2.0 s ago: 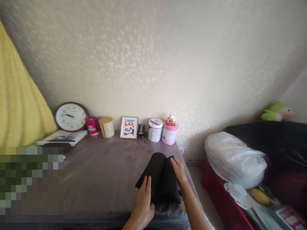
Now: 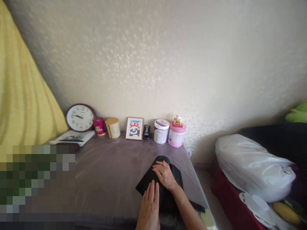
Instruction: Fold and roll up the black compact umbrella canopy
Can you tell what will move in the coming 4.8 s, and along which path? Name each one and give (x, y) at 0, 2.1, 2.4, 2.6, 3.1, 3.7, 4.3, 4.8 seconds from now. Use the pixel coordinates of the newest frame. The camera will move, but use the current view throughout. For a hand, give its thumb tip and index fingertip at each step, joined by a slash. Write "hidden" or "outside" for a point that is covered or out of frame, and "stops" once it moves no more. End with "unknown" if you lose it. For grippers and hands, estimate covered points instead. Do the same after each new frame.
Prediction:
black compact umbrella: (160, 181) (161, 186) (164, 185) (165, 186) (166, 187) (165, 188) (164, 187) (163, 188)
left hand: (152, 218)/(158, 185) (154, 207)/(152, 185) (156, 210)/(152, 181) (156, 211)/(151, 183) (156, 213)/(154, 183) (156, 216)/(154, 185) (155, 215)/(151, 191) (158, 221)/(161, 188)

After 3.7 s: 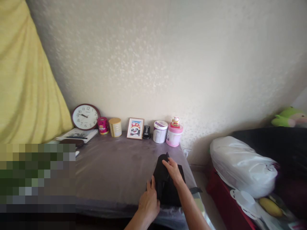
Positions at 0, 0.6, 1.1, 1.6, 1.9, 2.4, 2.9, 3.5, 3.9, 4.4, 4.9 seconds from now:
left hand: (154, 203)/(153, 177) (153, 201)/(150, 182) (156, 206)/(159, 179) (153, 210)/(158, 180) (152, 211)/(158, 180) (152, 207)/(158, 179) (151, 209)/(158, 179) (152, 206)/(156, 183) (151, 202)/(150, 176) (152, 197)/(151, 186) (154, 195)/(155, 179)
right hand: (162, 160)/(162, 160) (156, 163)/(157, 161) (154, 166)/(150, 167) (157, 164)/(153, 167) (161, 156)/(158, 157) (184, 170)/(184, 170) (176, 172)/(176, 171) (158, 163)/(159, 160) (155, 164)/(154, 163) (153, 167)/(150, 171) (153, 172)/(149, 174)

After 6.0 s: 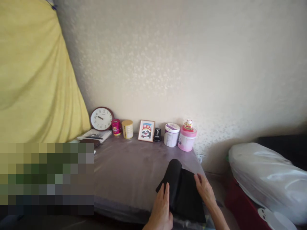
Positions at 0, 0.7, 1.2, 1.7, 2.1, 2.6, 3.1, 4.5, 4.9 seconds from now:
left hand: (165, 217)/(167, 184) (165, 215)/(167, 185) (166, 215)/(167, 190) (165, 213)/(163, 184) (167, 210)/(166, 189) (166, 212)/(167, 186) (166, 211)/(167, 185) (164, 211)/(164, 186) (161, 210)/(160, 183)
right hand: (195, 176)/(194, 175) (183, 172)/(182, 170) (168, 168)/(169, 166) (165, 172)/(163, 173) (164, 174)/(161, 177) (167, 175)/(163, 177) (181, 163)/(179, 160) (168, 169)/(169, 165) (166, 169)/(164, 171)

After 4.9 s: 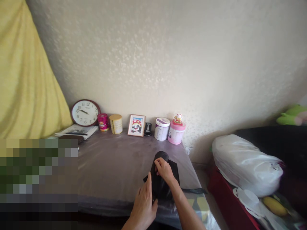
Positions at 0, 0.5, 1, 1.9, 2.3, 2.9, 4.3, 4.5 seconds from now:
left hand: (151, 200)/(150, 175) (155, 197)/(156, 175) (153, 200)/(155, 177) (154, 198)/(155, 175) (154, 198)/(154, 176) (152, 195)/(150, 174) stops
right hand: (156, 161)/(154, 164) (154, 165)/(151, 169) (157, 160)/(153, 161) (176, 170)/(175, 170) (165, 163)/(166, 160) (154, 163)/(155, 160) (157, 156)/(154, 157) (166, 155)/(164, 152)

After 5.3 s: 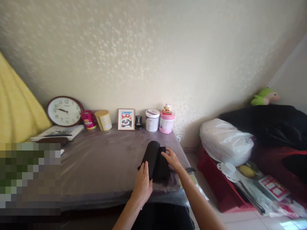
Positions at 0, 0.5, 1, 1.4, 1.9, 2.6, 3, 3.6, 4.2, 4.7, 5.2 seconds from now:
right hand: (163, 152)/(164, 150) (152, 150)/(154, 145) (147, 153)/(149, 147) (145, 157)/(143, 152) (147, 154)/(143, 153) (165, 148)/(163, 146) (159, 152)/(159, 149) (155, 150)/(155, 149) (160, 147)/(157, 148) (158, 149)/(156, 148) (150, 147)/(155, 144)

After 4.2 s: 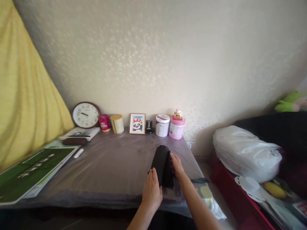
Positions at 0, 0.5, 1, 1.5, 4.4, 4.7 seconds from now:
right hand: (170, 153)/(167, 155) (168, 155)/(166, 154) (160, 152)/(165, 149) (158, 155)/(168, 150) stops

